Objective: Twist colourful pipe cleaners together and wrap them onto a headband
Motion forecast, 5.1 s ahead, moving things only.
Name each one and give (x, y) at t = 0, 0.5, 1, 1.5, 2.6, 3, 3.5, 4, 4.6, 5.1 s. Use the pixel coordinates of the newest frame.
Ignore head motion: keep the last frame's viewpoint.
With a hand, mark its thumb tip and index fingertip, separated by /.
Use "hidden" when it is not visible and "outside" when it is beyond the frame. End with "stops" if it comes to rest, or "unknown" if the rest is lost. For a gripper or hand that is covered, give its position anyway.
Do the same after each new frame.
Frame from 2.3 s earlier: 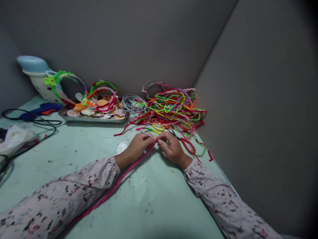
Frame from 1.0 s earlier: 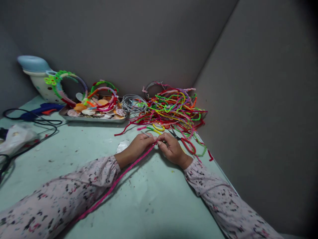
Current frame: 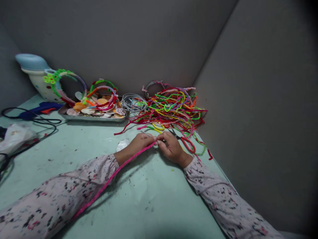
pink twisted pipe cleaner: (120, 169) (120, 168) (127, 173) (126, 171) (131, 108) (135, 113) (137, 119) (135, 115) (139, 114) (138, 114)
left hand: (158, 138)/(152, 146) (157, 139)/(153, 146) (156, 138)/(156, 141) (157, 138)/(158, 132) (158, 139)/(156, 141) stops

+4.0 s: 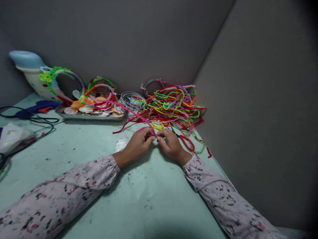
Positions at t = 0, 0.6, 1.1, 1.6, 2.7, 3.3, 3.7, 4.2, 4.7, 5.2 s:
pink twisted pipe cleaner: (134, 114) (137, 113) (137, 113) (136, 114) (137, 114) (136, 114) (137, 114) (140, 113) (140, 113) (139, 115)

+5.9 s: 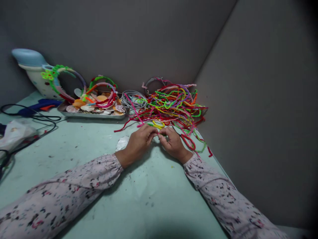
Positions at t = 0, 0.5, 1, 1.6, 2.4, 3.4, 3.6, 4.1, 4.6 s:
pink twisted pipe cleaner: (139, 118) (140, 119) (139, 119) (140, 120) (140, 119) (133, 124) (129, 120) (115, 148) (122, 174)
left hand: (155, 135)/(157, 134) (154, 134)/(157, 134) (155, 134)/(156, 134) (155, 135)/(156, 136) (155, 135)/(156, 135) (152, 133)/(155, 130) (152, 132)/(156, 128) (155, 131)/(156, 128) (154, 130)/(153, 126)
right hand: (160, 136)/(159, 135) (159, 137)/(158, 135) (159, 136)/(159, 135) (159, 138)/(158, 136) (160, 137)/(158, 134) (167, 131)/(165, 130) (167, 131)/(165, 131) (163, 135)/(161, 134) (163, 134)/(162, 133)

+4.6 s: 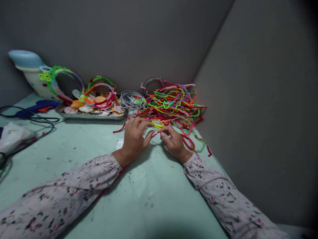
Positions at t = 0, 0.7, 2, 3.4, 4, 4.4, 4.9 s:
pink twisted pipe cleaner: (121, 175) (124, 173) (111, 168) (124, 175) (120, 172) (113, 129) (133, 102)
left hand: (153, 130)/(152, 126) (157, 135)/(157, 137) (157, 135)/(152, 142) (155, 134)/(156, 128) (158, 136)/(154, 134) (156, 136)/(154, 136) (157, 136)/(154, 137)

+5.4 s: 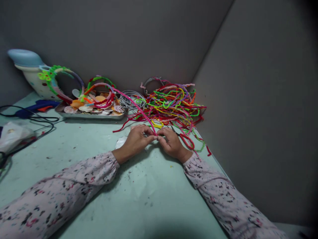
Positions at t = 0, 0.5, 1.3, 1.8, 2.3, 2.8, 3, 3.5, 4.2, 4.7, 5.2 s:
pink twisted pipe cleaner: (137, 106) (142, 110) (146, 114) (147, 116) (147, 116) (146, 115) (148, 116) (147, 115) (147, 115) (150, 113) (151, 113)

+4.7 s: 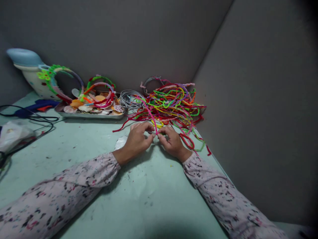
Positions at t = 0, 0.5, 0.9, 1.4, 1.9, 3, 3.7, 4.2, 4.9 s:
pink twisted pipe cleaner: (150, 112) (150, 113) (150, 112) (150, 112) (150, 112) (145, 114) (145, 114) (143, 115) (142, 115)

